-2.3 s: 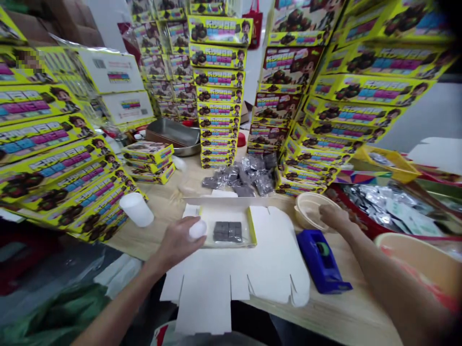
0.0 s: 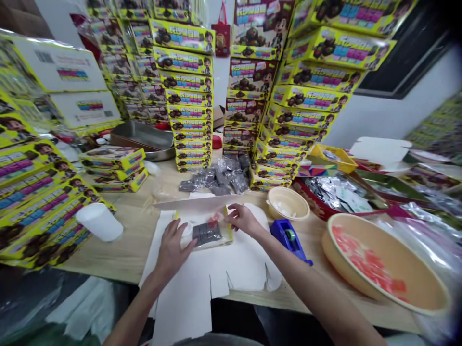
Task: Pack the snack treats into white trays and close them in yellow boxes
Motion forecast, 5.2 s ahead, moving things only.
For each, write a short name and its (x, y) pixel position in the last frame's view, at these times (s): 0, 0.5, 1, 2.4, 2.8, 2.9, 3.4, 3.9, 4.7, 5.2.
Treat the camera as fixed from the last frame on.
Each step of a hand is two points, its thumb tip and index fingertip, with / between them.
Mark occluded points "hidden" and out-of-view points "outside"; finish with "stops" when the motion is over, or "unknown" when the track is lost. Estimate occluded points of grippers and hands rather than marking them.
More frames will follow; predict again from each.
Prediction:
white sachet: hidden hidden hidden (323, 207) (309, 231) (298, 239) (218, 234) (214, 226) (207, 238) (207, 238)
silver foil packet: hidden hidden hidden (345, 191) (323, 218) (316, 229) (263, 272) stops
silver foil packet: hidden hidden hidden (320, 198) (308, 227) (306, 254) (243, 237) (246, 237) (251, 237) (251, 237)
right hand: (226, 220)/(229, 213) (336, 199)/(333, 200) (351, 194)/(347, 193) (342, 195)/(347, 201) (325, 228)/(328, 228) (320, 240)/(317, 235) (252, 233)/(251, 229) (221, 223)/(223, 211) (231, 212)/(231, 219) (232, 214)/(228, 212)

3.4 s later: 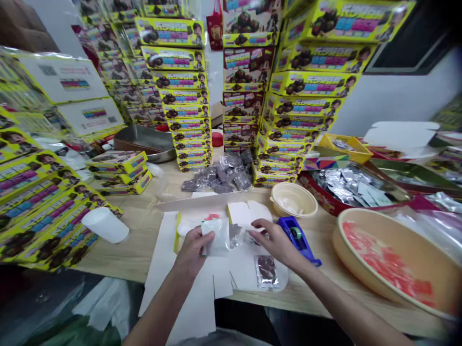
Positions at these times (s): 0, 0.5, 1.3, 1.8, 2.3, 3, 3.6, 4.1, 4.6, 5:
yellow snack box: (199, 221) (199, 221) (202, 228) (202, 234) (204, 235) (200, 219) (196, 223) (197, 222) (199, 226) (208, 230)
white sachet: (215, 235) (212, 226) (206, 239) (206, 239) hidden hidden hidden hidden hidden hidden
left hand: (218, 233)/(218, 232) (169, 238)/(162, 233) (173, 218)/(176, 209) (173, 224)/(181, 213) (177, 248)/(178, 223) (180, 219)/(180, 212) (162, 210)/(163, 212) (168, 228)/(173, 214) (206, 222)/(217, 210) (212, 233)/(224, 219)
right hand: (251, 233)/(250, 229) (219, 224)/(221, 211) (230, 211)/(230, 219) (230, 214)/(226, 212) (224, 247)/(223, 216) (225, 206)/(226, 205) (224, 220)/(219, 212) (225, 223)/(216, 207) (281, 242)/(279, 231) (309, 259)/(309, 261)

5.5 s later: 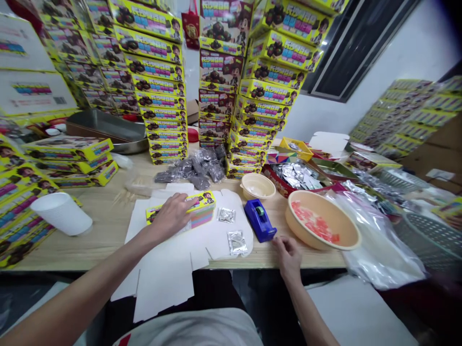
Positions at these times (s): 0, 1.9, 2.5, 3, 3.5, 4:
yellow snack box: (186, 211) (186, 215) (189, 214) (193, 217) (95, 137) (57, 131)
strip of clear tape: hidden (271, 241) (167, 233) hidden hidden hidden
left hand: (194, 211)/(198, 203) (163, 216)/(167, 204) (167, 219)/(168, 216) (167, 237)/(169, 217) (163, 235)/(164, 229) (168, 242)/(167, 234)

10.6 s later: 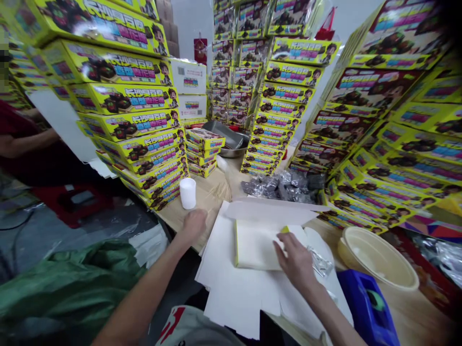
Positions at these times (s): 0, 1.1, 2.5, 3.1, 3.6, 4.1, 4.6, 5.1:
small white plastic cup: hidden (193, 181) (261, 237) (256, 232) (253, 233) (257, 226) (244, 223) (260, 238)
dark snack in clear wrapper: hidden hidden hidden (291, 197) (280, 202) (425, 191) (269, 236) (271, 240)
left hand: (202, 221)/(204, 223) (195, 180)/(190, 172) (255, 242)/(255, 231) (250, 244)/(254, 217) (245, 249)/(252, 228) (251, 239)/(257, 223) (239, 229)/(242, 211) (252, 243)/(256, 228)
right hand: (275, 244)/(273, 237) (294, 253)/(289, 244) unknown

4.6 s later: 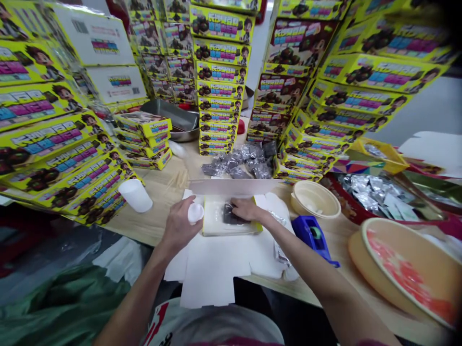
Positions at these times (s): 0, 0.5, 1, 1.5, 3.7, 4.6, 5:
small white plastic cup: (196, 212) (216, 219) (213, 225) stops
silver foil packet: (282, 256) (283, 248) (277, 223) (243, 220) stops
silver foil packet: (277, 220) (277, 220) (270, 224) (241, 213) (241, 213) hidden hidden
white sachet with green print: hidden hidden hidden hidden (426, 204) (241, 213) (241, 213)
left hand: (200, 217)/(198, 199) (218, 225)/(220, 210) (220, 236)/(221, 218) (222, 231)/(223, 210) (359, 236)/(362, 233) (194, 199)/(184, 181) (206, 194)/(209, 186)
right hand: (235, 210)/(232, 209) (286, 251)/(286, 241) (282, 224)/(279, 220) (266, 213)/(271, 205) (415, 206)/(414, 208) (272, 194)/(279, 184) (261, 196)/(258, 195)

